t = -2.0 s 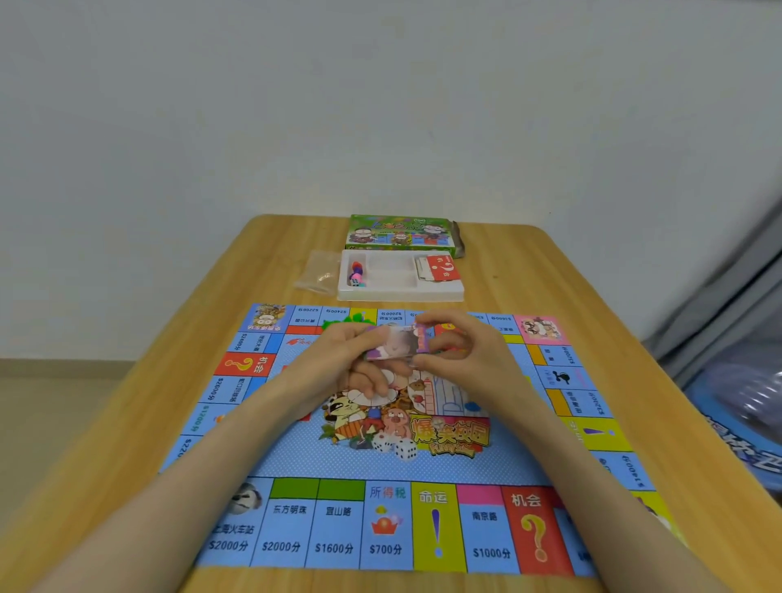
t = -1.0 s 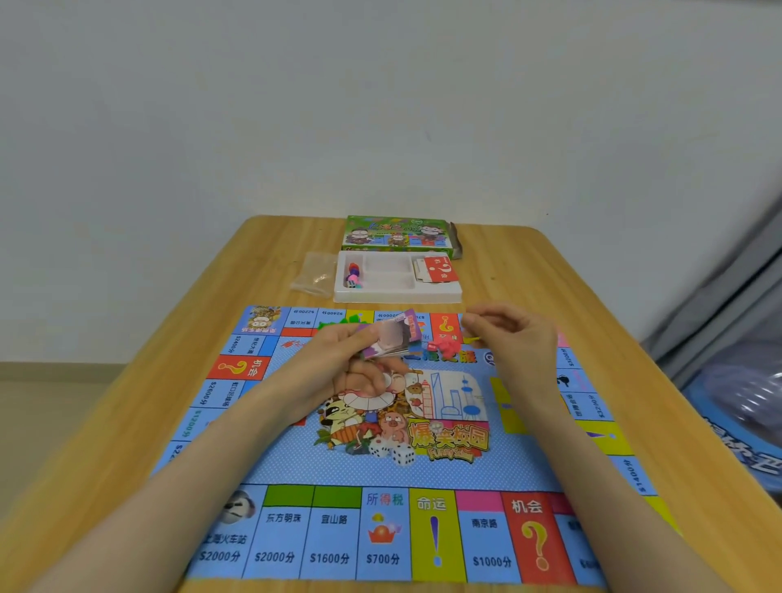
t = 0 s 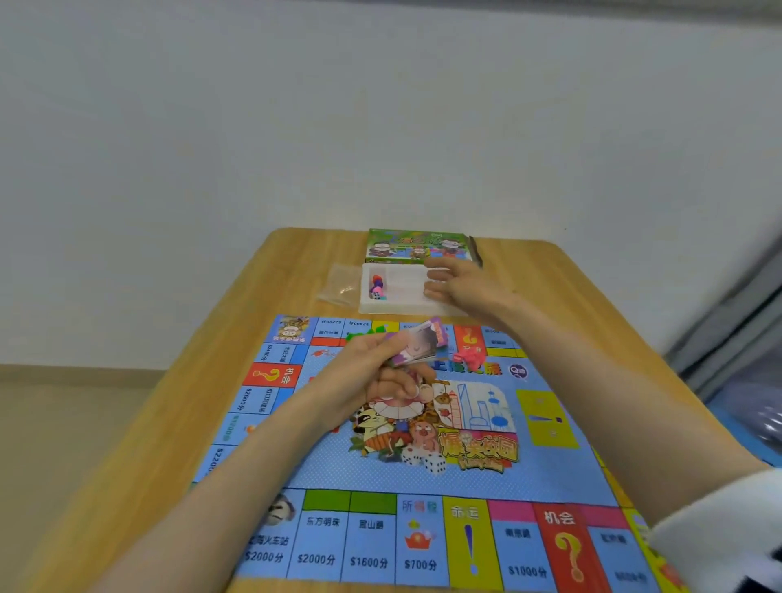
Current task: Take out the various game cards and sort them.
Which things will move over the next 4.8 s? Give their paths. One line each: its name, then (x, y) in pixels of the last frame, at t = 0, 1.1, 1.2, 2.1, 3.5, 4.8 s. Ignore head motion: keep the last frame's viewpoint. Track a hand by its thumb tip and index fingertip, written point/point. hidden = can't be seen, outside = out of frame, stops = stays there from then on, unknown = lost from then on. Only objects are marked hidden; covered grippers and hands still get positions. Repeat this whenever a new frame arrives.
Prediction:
stack of purple game money cards: (417, 342) (421, 350) (425, 369) (406, 369) (414, 377) (418, 372)
purple 500 money card: hidden hidden hidden (466, 409) (454, 461) hidden
purple 500 money card: hidden hidden hidden hidden (444, 350) (462, 462)
left hand: (411, 334)/(426, 352) (421, 344)/(429, 353) (428, 344)/(444, 363) (427, 373)/(436, 359) (438, 372)/(446, 366) (436, 378)/(448, 364)
right hand: (431, 286)/(422, 266) (434, 345)/(442, 334) (435, 359)/(439, 345) (459, 394)/(459, 382) (463, 334)/(447, 340) (443, 355)/(449, 350)

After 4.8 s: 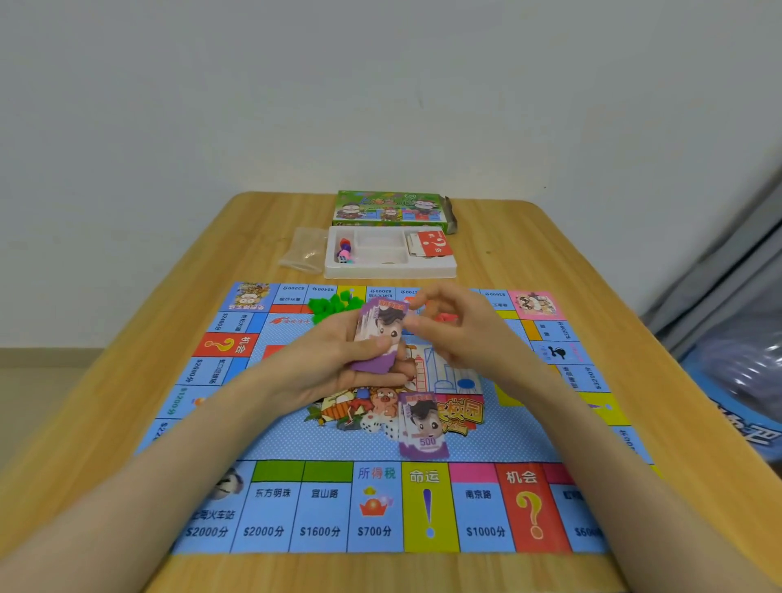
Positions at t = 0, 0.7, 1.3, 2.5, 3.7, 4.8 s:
purple 500 money card: hidden (434, 298) (429, 419) (431, 425) hidden hidden
purple 500 money card: hidden hidden hidden (411, 320) (432, 421) hidden
purple 500 money card: hidden hidden hidden hidden (396, 318) (436, 408)
left hand: (397, 341)/(411, 326) (402, 330)/(401, 325) (394, 322)/(400, 315) (406, 338)/(419, 327) (400, 332)/(407, 328) (404, 331)/(406, 329)
right hand: (404, 316)/(411, 311) (438, 290)/(434, 298) (419, 414)/(427, 387) (427, 297)/(426, 300) (397, 364)/(423, 355) (422, 388)/(430, 381)

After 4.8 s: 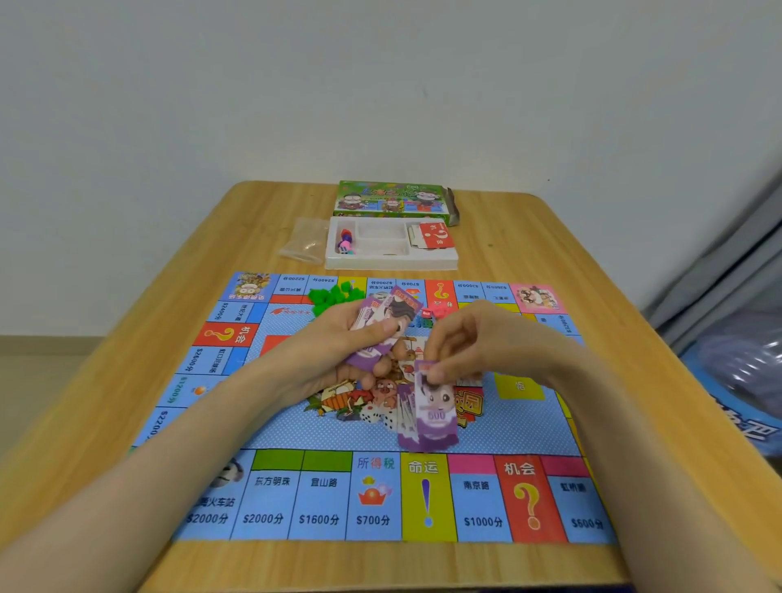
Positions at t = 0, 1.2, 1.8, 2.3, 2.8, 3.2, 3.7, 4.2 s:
purple 500 money card: (436, 400) (428, 415) hidden hidden hidden hidden hidden hidden
purple 500 money card: hidden (402, 320) (442, 406) (432, 416) (432, 416) (432, 416) hidden hidden
purple 500 money card: hidden hidden hidden hidden hidden (403, 326) (446, 405) (431, 417)
left hand: (404, 322)/(407, 321) (406, 322)/(412, 327) (390, 296)/(410, 315) (394, 339)/(408, 316) (407, 348)/(420, 319) (406, 338)/(416, 323) (396, 321)/(406, 316) (396, 324)/(406, 317)
right hand: (422, 379)/(430, 373) (416, 299)/(415, 299) (410, 384)/(416, 385) (397, 378)/(411, 379) (389, 327)/(403, 310) (403, 308)/(413, 321) (423, 386)/(427, 378) (411, 402)/(425, 378)

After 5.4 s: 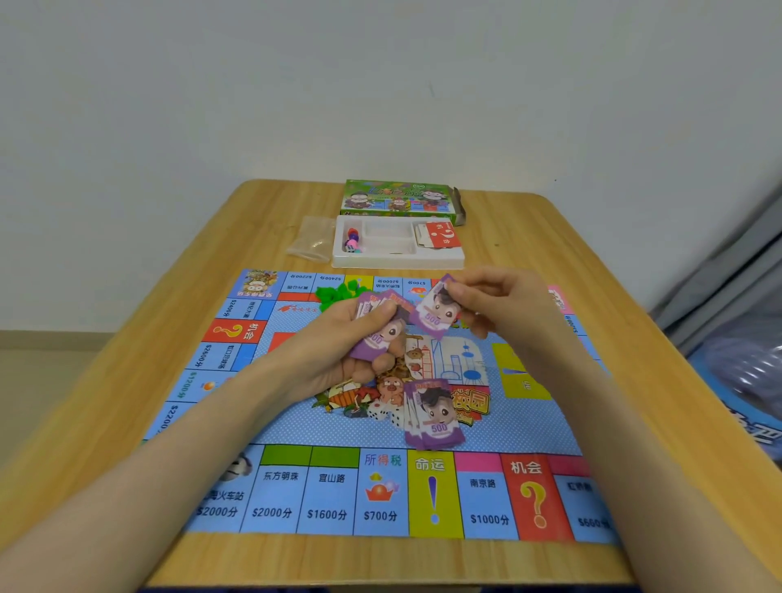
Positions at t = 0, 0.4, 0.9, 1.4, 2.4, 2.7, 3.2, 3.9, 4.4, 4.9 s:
purple 500 money card: (436, 307) (437, 413) (437, 415) (437, 414) hidden hidden hidden hidden hidden hidden
left hand: (401, 303)/(407, 324) (396, 292)/(403, 318) (394, 287)/(408, 315) (411, 333)/(429, 311) (398, 313)/(402, 309) (397, 312)/(401, 308) (398, 314)/(402, 308) (398, 314)/(403, 310) (415, 338)/(415, 317) (412, 333)/(415, 320)
right hand: (446, 290)/(441, 294) (415, 393)/(425, 389) (416, 404)/(416, 377) (411, 310)/(422, 303) (418, 379)/(430, 376) (414, 398)/(433, 387) (432, 455)/(396, 380) (413, 446)/(389, 407) (405, 313)/(419, 313) (417, 313)/(420, 311)

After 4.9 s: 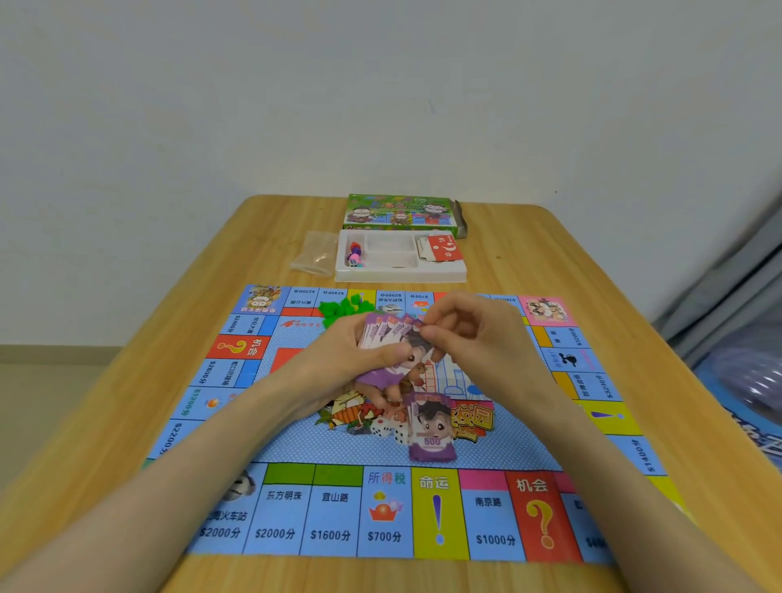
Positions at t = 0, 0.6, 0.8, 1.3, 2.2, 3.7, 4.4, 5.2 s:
purple 500 money card: (413, 345) (424, 324) (449, 323) (436, 425) (436, 429) hidden hidden hidden
left hand: (415, 349)/(418, 335) (407, 335)/(413, 335) (399, 323)/(407, 327) (398, 321)/(408, 327) (401, 326)/(409, 324) (406, 333)/(412, 325) stops
right hand: (419, 328)/(422, 327) (448, 305)/(454, 310) (460, 299)/(458, 303) (408, 394)/(423, 400) (402, 401)/(420, 380) (421, 408)/(435, 401) (416, 466)/(390, 408) (416, 467)/(387, 414)

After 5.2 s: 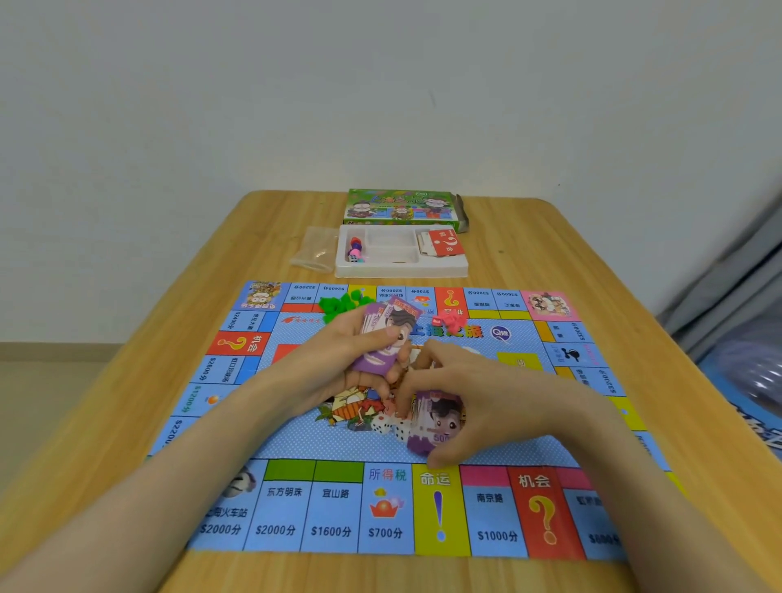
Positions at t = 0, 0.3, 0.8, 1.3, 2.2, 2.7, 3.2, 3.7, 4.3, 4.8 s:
purple 500 money card: hidden hidden hidden (418, 339) (438, 423) (438, 424) (437, 428) (437, 428) (437, 428) hidden
purple 500 money card: hidden hidden hidden hidden hidden hidden hidden (414, 342) (447, 393) (440, 422)
left hand: (406, 329)/(415, 318) (405, 329)/(414, 320) (416, 341)/(425, 328) (417, 345)/(423, 338) (412, 335)/(416, 328) (410, 333)/(416, 329) (409, 334)/(416, 328) (422, 347)/(428, 340) (409, 328)/(410, 328) (409, 331)/(414, 327)
right hand: (417, 463)/(388, 411) (420, 458)/(398, 425) (411, 330)/(432, 332) (433, 312)/(418, 316) (419, 395)/(435, 387) (425, 472)/(393, 394) (411, 447)/(405, 391) (418, 328)/(425, 326) (433, 364)/(434, 373) (410, 387)/(428, 393)

